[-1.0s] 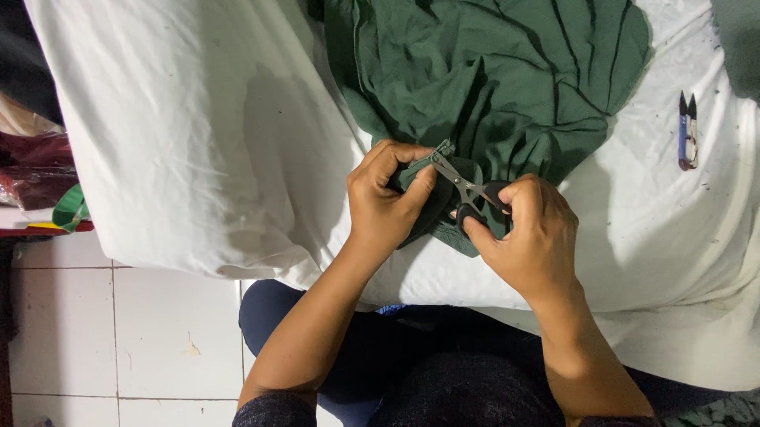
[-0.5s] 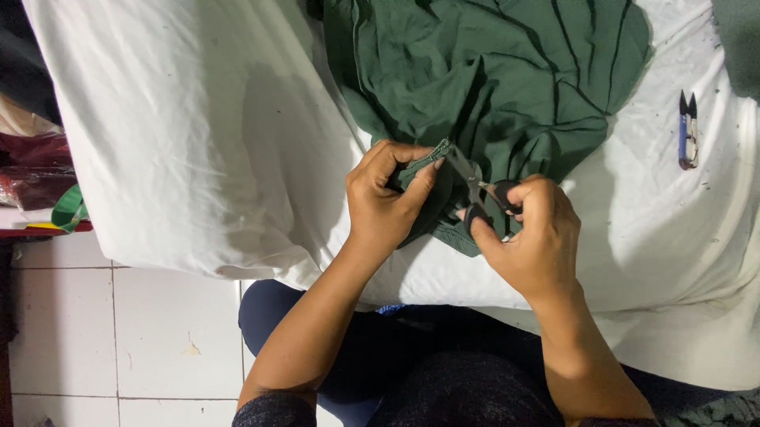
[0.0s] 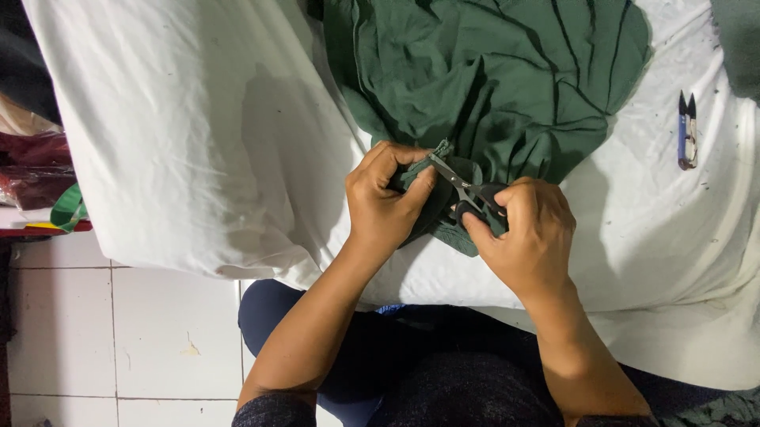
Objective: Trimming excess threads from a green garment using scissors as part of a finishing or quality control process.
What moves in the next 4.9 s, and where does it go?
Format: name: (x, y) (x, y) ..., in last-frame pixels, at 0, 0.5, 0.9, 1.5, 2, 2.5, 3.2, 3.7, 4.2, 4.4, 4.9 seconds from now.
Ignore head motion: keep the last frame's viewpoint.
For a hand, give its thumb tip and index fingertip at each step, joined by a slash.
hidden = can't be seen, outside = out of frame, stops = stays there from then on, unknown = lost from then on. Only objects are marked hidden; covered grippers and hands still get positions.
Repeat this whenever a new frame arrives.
black-handled scissors: (464, 189) (465, 189) (473, 192) (486, 195) (496, 199) (482, 195) (490, 198) (491, 191) (495, 189) stops
left hand: (430, 162)/(429, 154) (431, 163)/(431, 155) (427, 162)/(428, 156) (431, 159)/(428, 152) (448, 173)/(443, 151) (444, 170)/(440, 147) stops
right hand: (468, 203)/(503, 202) (471, 206)/(500, 201) (684, 405)/(671, 390) (610, 366)/(571, 262) (472, 232)/(509, 209) (477, 217)/(508, 211) (482, 221)/(518, 216) (497, 216)/(533, 203) (503, 208)/(538, 198) (504, 207)/(538, 199) (509, 201)/(537, 199)

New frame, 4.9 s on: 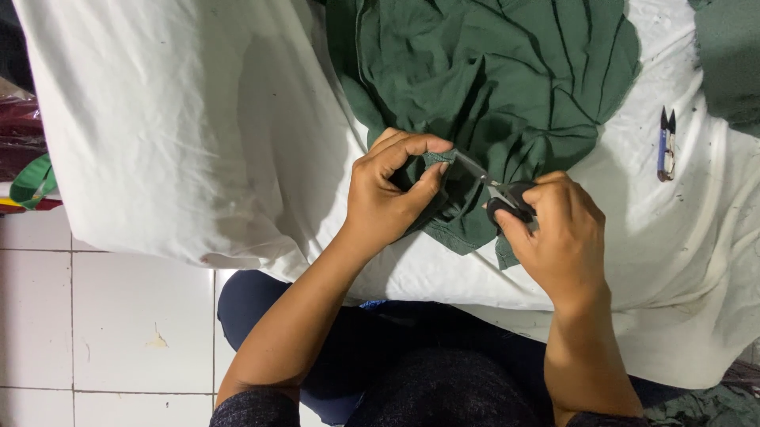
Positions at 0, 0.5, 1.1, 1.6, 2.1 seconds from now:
green garment: (484, 101) (489, 97) (491, 96) (498, 86) (499, 90)
black-handled scissors: (493, 187) (485, 149) (499, 144) (496, 134) (490, 139)
left hand: (444, 164)/(446, 146) (453, 175)/(450, 140) (465, 172)/(459, 150) (469, 161)/(461, 123) (433, 147)/(433, 142)
right hand: (501, 200)/(530, 199) (455, 172)/(494, 173) (469, 159)/(501, 167) (469, 147)/(489, 159) (464, 157)/(467, 152)

